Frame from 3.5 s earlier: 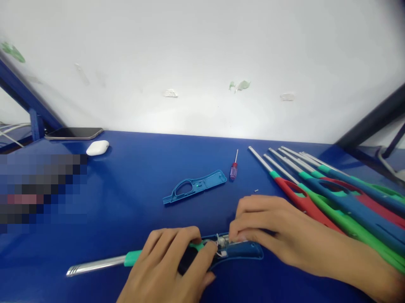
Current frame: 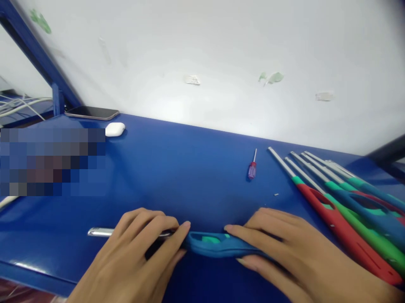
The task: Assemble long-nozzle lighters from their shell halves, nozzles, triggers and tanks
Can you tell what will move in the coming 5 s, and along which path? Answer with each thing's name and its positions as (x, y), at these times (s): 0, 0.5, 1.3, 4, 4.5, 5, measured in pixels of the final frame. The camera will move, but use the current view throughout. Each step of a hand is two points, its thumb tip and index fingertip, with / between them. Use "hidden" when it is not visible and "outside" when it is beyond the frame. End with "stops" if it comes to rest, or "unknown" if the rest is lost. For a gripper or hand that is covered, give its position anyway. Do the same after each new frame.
blue lighter body with metal nozzle: (193, 246) (192, 259) (188, 246) hidden (178, 225) (175, 234)
blue shell half cover: (233, 243) (233, 259) (235, 242) (217, 231) stops
tiny silver screw: (276, 194) (276, 194) (276, 194) (273, 190) (265, 201) (258, 214)
left hand: (164, 246)/(189, 233) (172, 242)/(188, 249) (163, 249)/(184, 234) unknown
right hand: (249, 268)/(227, 232) (257, 272)/(235, 254) (236, 249)/(231, 235) (276, 192)/(277, 192) (268, 198)/(273, 206) (260, 224)/(277, 223)

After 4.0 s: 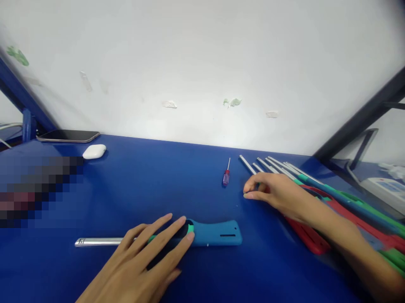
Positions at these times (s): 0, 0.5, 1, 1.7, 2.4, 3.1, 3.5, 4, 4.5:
blue lighter body with metal nozzle: hidden (159, 237) (157, 245) stops
tiny silver screw: (244, 194) (233, 204) (228, 215) (224, 208) (219, 217) (216, 224) (218, 225) stops
small purple and red screwdriver: (227, 174) (227, 174) (227, 174) (227, 174) (227, 174) (227, 174) (227, 174) (227, 174) (229, 189)
right hand: (245, 194)/(247, 194) (232, 200)/(239, 206) (227, 223)/(240, 220) (223, 205)/(224, 209) (221, 216)/(217, 216) (228, 218)/(216, 226) (226, 224)/(212, 230) (245, 203)/(215, 185) (246, 201)/(216, 195)

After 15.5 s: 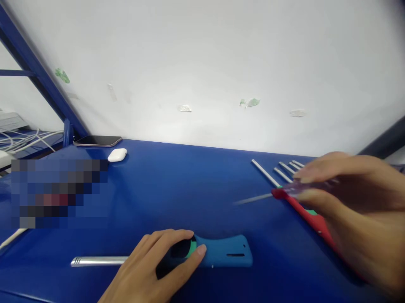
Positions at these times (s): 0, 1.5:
blue lighter body with metal nozzle: (177, 254) (295, 255)
small purple and red screwdriver: (286, 193) (236, 179)
right hand: (280, 191)/(292, 187) (290, 152)/(295, 142)

